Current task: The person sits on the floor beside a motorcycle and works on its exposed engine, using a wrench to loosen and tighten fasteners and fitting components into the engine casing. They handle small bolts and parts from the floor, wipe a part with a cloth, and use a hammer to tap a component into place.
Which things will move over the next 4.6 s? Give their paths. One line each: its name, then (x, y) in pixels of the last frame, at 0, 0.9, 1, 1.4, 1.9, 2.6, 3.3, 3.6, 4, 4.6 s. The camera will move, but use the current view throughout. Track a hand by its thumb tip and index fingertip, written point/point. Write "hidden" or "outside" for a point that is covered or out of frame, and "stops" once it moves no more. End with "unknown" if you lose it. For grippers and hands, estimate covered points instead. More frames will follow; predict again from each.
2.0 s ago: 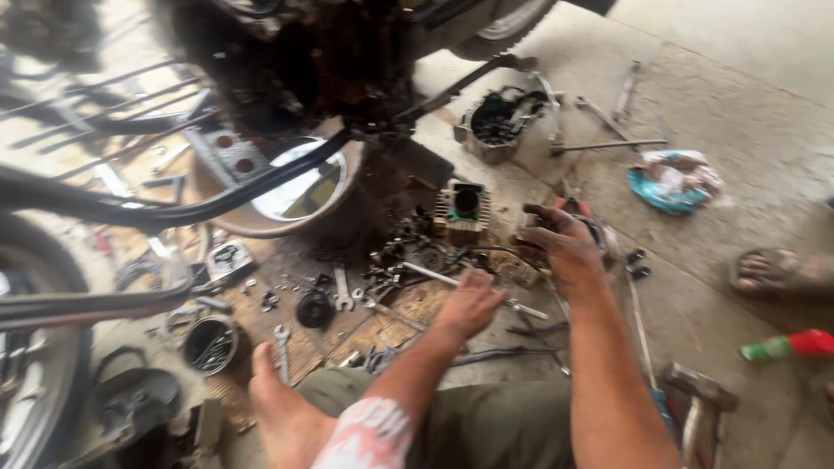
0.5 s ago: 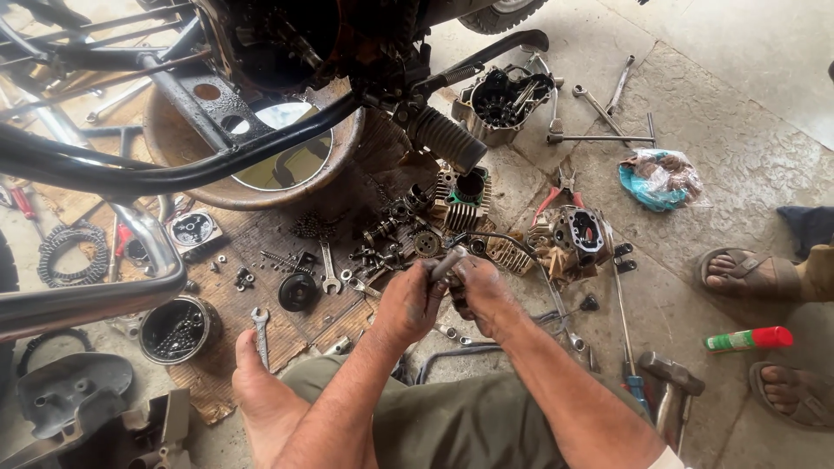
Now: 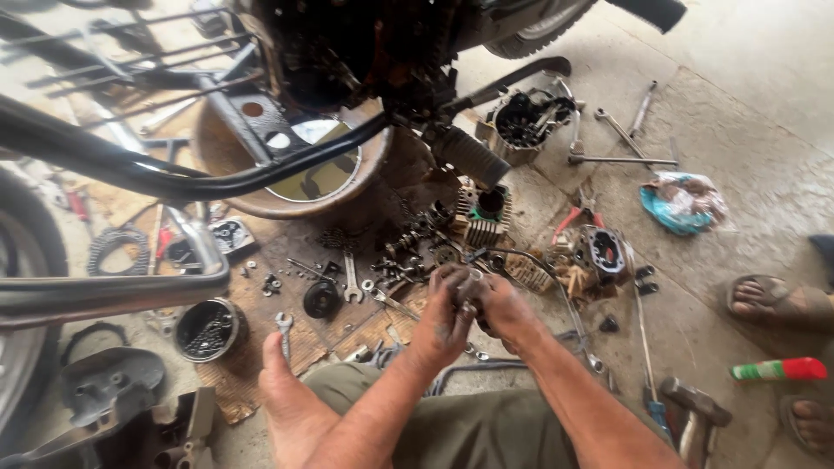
sliding T-handle socket wrench: (467, 289) (453, 299) (468, 293) (477, 219) (292, 173) (231, 81) (262, 125) (261, 122) (252, 81) (302, 99)
left hand: (474, 302)/(470, 273) (471, 301)/(465, 284) (465, 308)/(457, 288) (270, 365)/(267, 323) (214, 236)/(222, 202) (104, 99)/(91, 105) (171, 166)/(176, 126) (170, 159)/(173, 145) (174, 80)/(162, 75) (245, 118)/(231, 100)
right hand: (474, 279)/(466, 294) (488, 268)/(506, 241) (522, 254)/(541, 232) (620, 138)/(616, 117) (385, 61)/(367, 53) (357, 41)/(344, 54) (366, 39)/(374, 44) (355, 43)/(354, 66) (357, 39)/(353, 45) (349, 47)/(381, 46)

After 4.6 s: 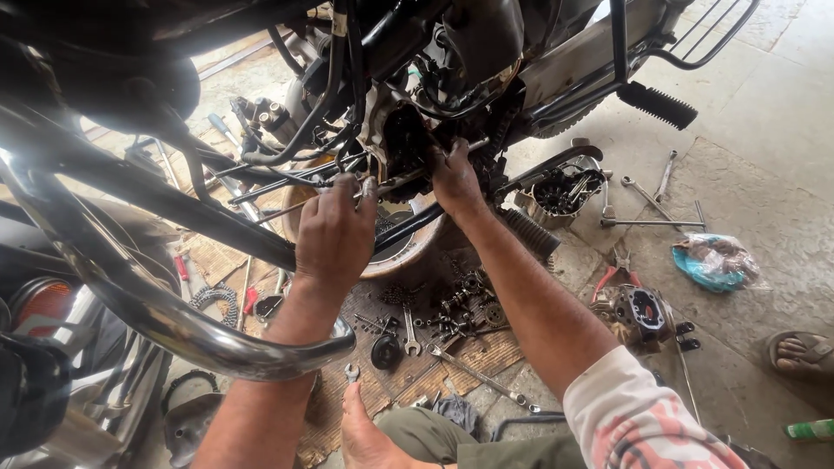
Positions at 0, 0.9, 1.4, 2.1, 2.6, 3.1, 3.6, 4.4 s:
sliding T-handle socket wrench: (397, 181) (413, 171) (415, 174) (422, 182) (419, 186) (408, 161) (402, 143) (481, 238)
left hand: (361, 199)/(351, 186) (383, 212)/(363, 199) (380, 206)/(339, 195) (395, 213)/(355, 195) (371, 215)/(369, 205) (387, 169)/(380, 160) (389, 128)/(372, 123) (331, 348)/(331, 340)
right hand: (433, 142)/(451, 136) (434, 167)/(456, 141) (440, 166)/(450, 138) (441, 178)/(453, 139) (438, 164)/(452, 148) (459, 141)/(450, 142) (456, 145)/(444, 145) (526, 173)/(532, 153)

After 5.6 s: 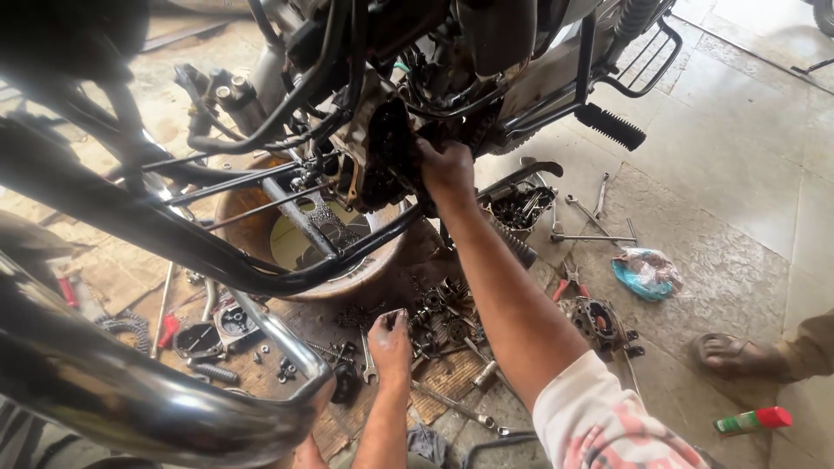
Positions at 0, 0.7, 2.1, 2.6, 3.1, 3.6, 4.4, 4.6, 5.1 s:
right hand: (420, 138)/(426, 160) (407, 137)/(412, 163) (402, 141)/(406, 147) (402, 143)/(408, 144) (415, 138)/(408, 156) (408, 143)/(407, 146) (413, 138)/(413, 140) (408, 143)/(411, 142) (415, 138)/(412, 157)

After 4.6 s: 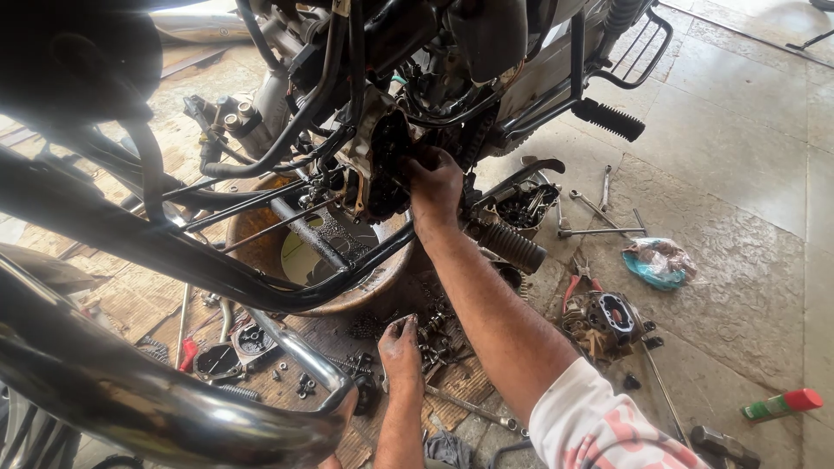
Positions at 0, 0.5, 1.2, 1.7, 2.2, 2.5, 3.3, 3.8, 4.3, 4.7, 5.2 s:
dark flat metal engine bracket: hidden hidden hidden hidden hidden hidden (460, 224) (493, 337) (495, 334) (488, 340) (475, 324)
left hand: (411, 320)/(414, 319) (411, 319)/(414, 319) (411, 321)/(414, 321) (410, 322)/(413, 322) (411, 322)/(415, 323) (411, 322)/(415, 322) (411, 323)/(415, 323) (444, 334)/(446, 324) (457, 330)/(454, 319) (455, 327)/(456, 330) (480, 339)/(472, 325)
right hand: (402, 156)/(406, 154) (410, 150)/(408, 168) (407, 150)/(402, 167) (400, 157)/(399, 155) (402, 159)/(403, 157) (402, 162)/(410, 156) (475, 207)/(471, 197) (510, 326)/(496, 316) (504, 325)/(490, 315) (497, 334)/(482, 324) (486, 328)/(482, 316)

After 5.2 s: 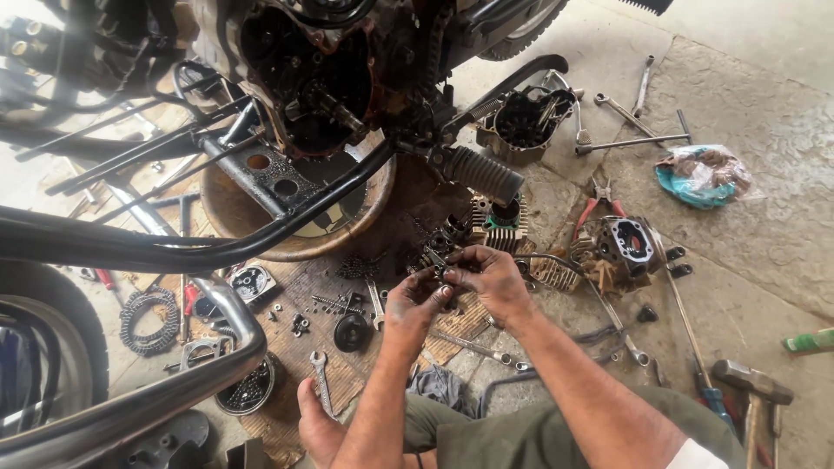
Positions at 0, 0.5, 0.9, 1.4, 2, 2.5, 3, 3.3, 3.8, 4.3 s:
dark flat metal engine bracket: (440, 271) (441, 276) (442, 270) (445, 270) (458, 300) (451, 312) stops
small dark bolt: hidden hidden hidden hidden hidden (420, 285) (432, 272) (395, 282) (380, 288) (390, 281)
left hand: (445, 287)/(441, 270) (428, 285)/(431, 273) (431, 289)/(440, 276) (431, 292)/(440, 278) (440, 321)/(443, 308) (421, 292)/(420, 285) (444, 282)/(442, 272) (392, 281)/(386, 280) (385, 285)/(369, 295) (395, 279)/(385, 285)
right hand: (451, 275)/(450, 261) (462, 259)/(459, 252) (467, 254)/(458, 244) (465, 256)/(468, 261) (483, 297)/(496, 299) (473, 271)/(462, 267) (446, 268)/(452, 273) (451, 266)/(460, 272) (459, 273)/(471, 272) (473, 278)/(480, 278)

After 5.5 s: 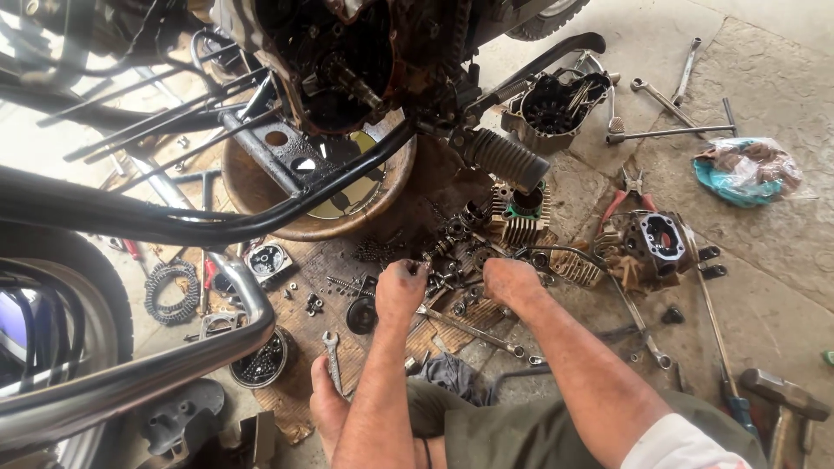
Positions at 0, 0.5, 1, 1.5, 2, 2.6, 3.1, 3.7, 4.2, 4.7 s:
left hand: (426, 266)/(414, 265) (427, 267)/(415, 269) (417, 265)/(415, 265) (339, 195)/(350, 183) (337, 158)/(340, 145) (339, 149)/(345, 136) (331, 148)/(333, 131) (325, 148)/(337, 126) (318, 154)/(333, 128) (320, 153)/(335, 131)
right hand: (488, 295)/(501, 291) (486, 286)/(493, 286) (456, 277)/(462, 269) (366, 119)/(371, 75) (367, 113)/(363, 60) (369, 116)/(373, 48) (388, 102)/(364, 39) (395, 115)/(399, 108) (526, 278)/(534, 287) (510, 287)/(523, 288)

